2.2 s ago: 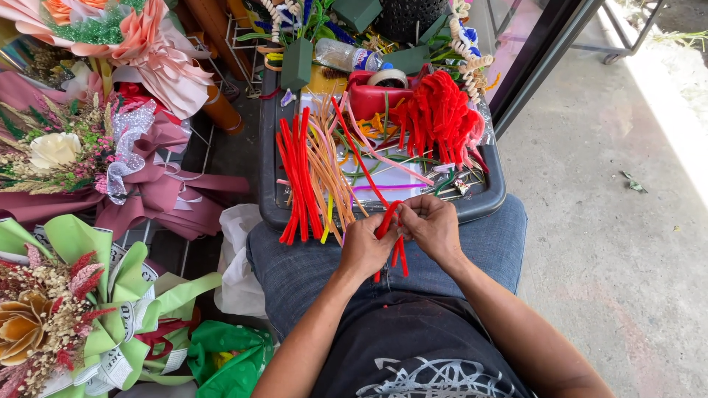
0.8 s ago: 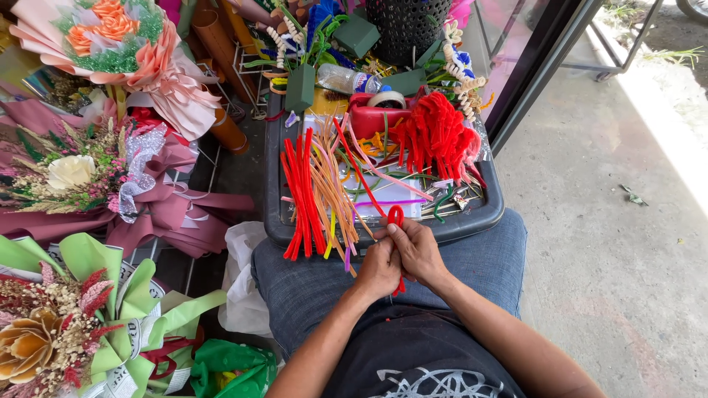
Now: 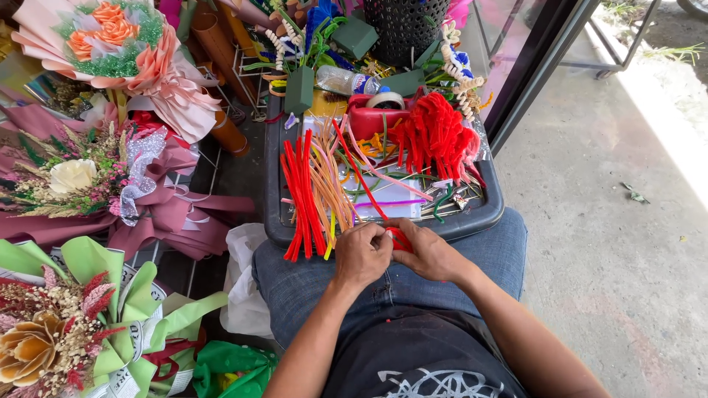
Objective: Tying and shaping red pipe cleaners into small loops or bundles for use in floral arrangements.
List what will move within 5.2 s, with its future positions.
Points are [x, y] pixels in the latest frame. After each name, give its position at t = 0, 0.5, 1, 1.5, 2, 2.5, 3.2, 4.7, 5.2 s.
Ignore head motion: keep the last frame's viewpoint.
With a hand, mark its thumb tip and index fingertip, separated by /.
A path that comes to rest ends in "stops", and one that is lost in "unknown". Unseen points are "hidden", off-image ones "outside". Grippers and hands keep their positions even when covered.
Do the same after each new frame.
folded red pipe cleaner bundle: [398, 239] [392, 240] [413, 268] [377, 235] [406, 258] [404, 257] [390, 238] [408, 247] [412, 242]
left hand: [388, 237]/[386, 242] [387, 243]/[392, 245] [389, 235]/[396, 242] [358, 207]/[366, 210] [391, 230]/[390, 219] [389, 231]/[389, 219] [378, 227]/[384, 213] [388, 248]/[394, 247] [393, 250]/[397, 250]
right hand: [388, 254]/[384, 227] [388, 245]/[397, 262] [391, 244]/[398, 266] [388, 258]/[396, 277] [388, 246]/[389, 241] [396, 236]/[390, 235] [410, 236]/[411, 223] [401, 246]/[400, 244] [407, 241]/[407, 242]

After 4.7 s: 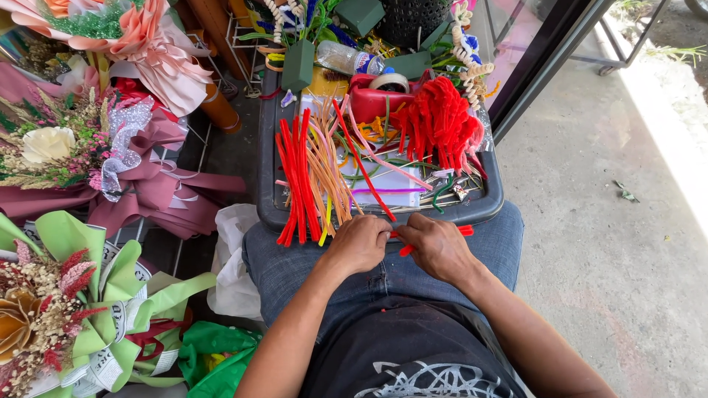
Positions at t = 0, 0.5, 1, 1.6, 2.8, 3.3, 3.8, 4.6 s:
folded red pipe cleaner bundle: [407, 238] [411, 233] [413, 233] [409, 236] [398, 226] [394, 235] [400, 230] [385, 250]
left hand: [386, 237]/[392, 237] [392, 240]/[395, 240] [401, 238]/[406, 234] [398, 248]/[404, 255] [390, 239]/[393, 258] [396, 257]/[394, 265] [394, 255]/[394, 260] [371, 236]/[376, 238]
right hand: [401, 236]/[399, 234] [407, 231]/[406, 232] [402, 220]/[402, 225] [402, 224]/[410, 235] [390, 234]/[388, 232] [385, 237]/[382, 246] [395, 228]/[388, 241] [378, 249]/[386, 268]

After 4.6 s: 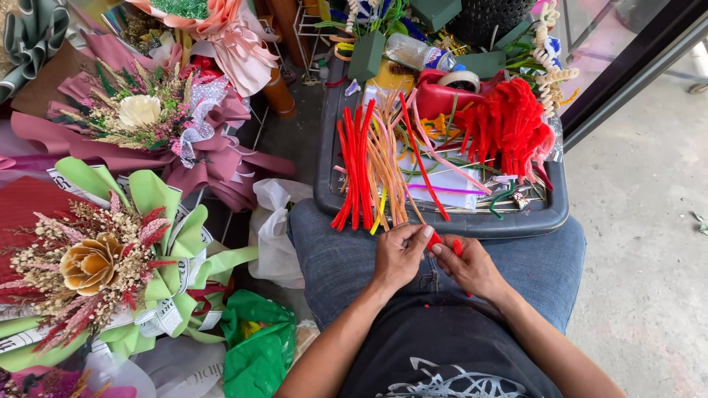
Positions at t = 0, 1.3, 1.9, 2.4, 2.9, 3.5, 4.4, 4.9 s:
folded red pipe cleaner bundle: [440, 245] [447, 235] [459, 225] [458, 229] [468, 225] [458, 225] [454, 218] [443, 227]
left hand: [429, 229]/[432, 233] [435, 213]/[440, 219] [448, 198]/[458, 204] [452, 203]/[463, 208] [468, 229]/[457, 223] [460, 233]/[456, 232] [451, 227]/[452, 226] [439, 236]/[443, 232]
right hand: [433, 244]/[438, 264] [441, 236]/[445, 258] [445, 223]/[454, 256] [441, 228]/[450, 261] [484, 187]/[463, 186] [456, 212]/[453, 220] [465, 214]/[469, 211] [457, 227]/[456, 231]

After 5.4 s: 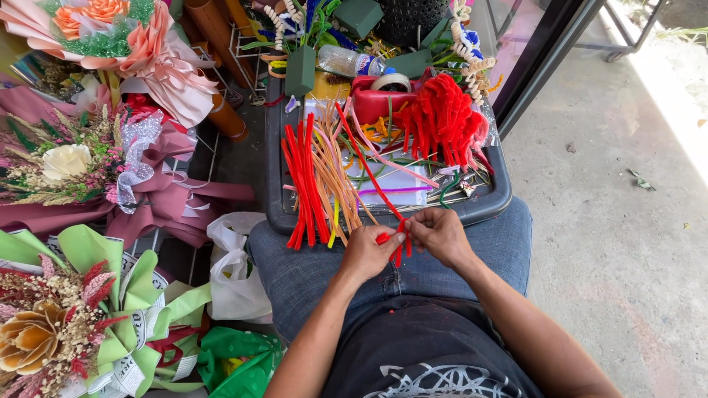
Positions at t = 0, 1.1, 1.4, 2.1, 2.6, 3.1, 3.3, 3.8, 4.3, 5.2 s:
folded red pipe cleaner bundle: [397, 237] [397, 236] [399, 239] [403, 239] [400, 226] [405, 222] [404, 225] [396, 234] [398, 240] [389, 233]
left hand: [403, 237]/[403, 240] [401, 241]/[403, 239] [404, 242]/[406, 240] [409, 247]/[409, 249] [405, 240]/[406, 254] [390, 234]/[394, 239] [395, 237]/[397, 242] [405, 251]/[410, 258] [395, 235]/[399, 233] [393, 226]/[394, 227]
right hand: [411, 225]/[410, 229] [404, 221]/[411, 229] [405, 223]/[408, 227] [408, 221]/[414, 227] [396, 224]/[395, 239] [407, 222]/[404, 238] [406, 219]/[403, 231] [396, 233]/[393, 240] [396, 242]/[395, 254] [395, 239]/[392, 228]

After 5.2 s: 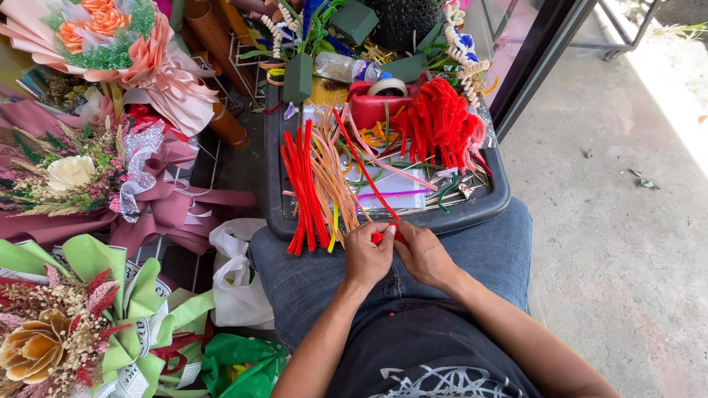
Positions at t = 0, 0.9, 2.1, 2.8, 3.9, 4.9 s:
folded red pipe cleaner bundle: [387, 235] [391, 245] [350, 233] [324, 216] [384, 233] [388, 245]
long red pipe cleaner: [363, 168] [363, 168] [363, 168] [371, 144] [380, 215] [383, 225]
left hand: [392, 228]/[393, 229] [391, 222]/[395, 235] [354, 222]/[359, 224] [324, 213]/[321, 205] [394, 230]/[390, 226] [400, 238]/[396, 255]
right hand: [394, 241]/[391, 230] [392, 240]/[384, 259] [372, 234]/[366, 234] [394, 168]/[393, 158] [401, 230]/[392, 231] [400, 226]/[396, 226]

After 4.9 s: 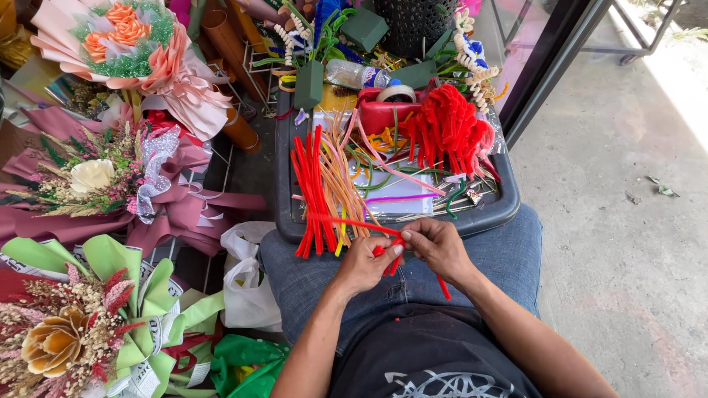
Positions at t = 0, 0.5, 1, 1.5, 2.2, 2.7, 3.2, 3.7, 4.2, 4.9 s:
long red pipe cleaner: [387, 231] [410, 214] [396, 238] [380, 239] [380, 240] [387, 238] [388, 238] [396, 229] [398, 239] [416, 227]
left hand: [404, 244]/[401, 261] [383, 233]/[395, 238] [390, 226]/[386, 215] [395, 234]/[392, 225] [387, 235]/[388, 233] [387, 238]/[389, 234] [387, 235]/[388, 228] [385, 240]/[388, 221] [387, 237]/[391, 227] [381, 229]/[386, 221]
right hand: [405, 232]/[401, 233] [414, 223]/[410, 226] [397, 244]/[394, 246] [395, 252]/[390, 249] [398, 254]/[393, 251] [400, 253]/[395, 252] [399, 251]/[395, 250] [409, 240]/[408, 242] [411, 249]/[410, 249] [419, 234]/[418, 238]

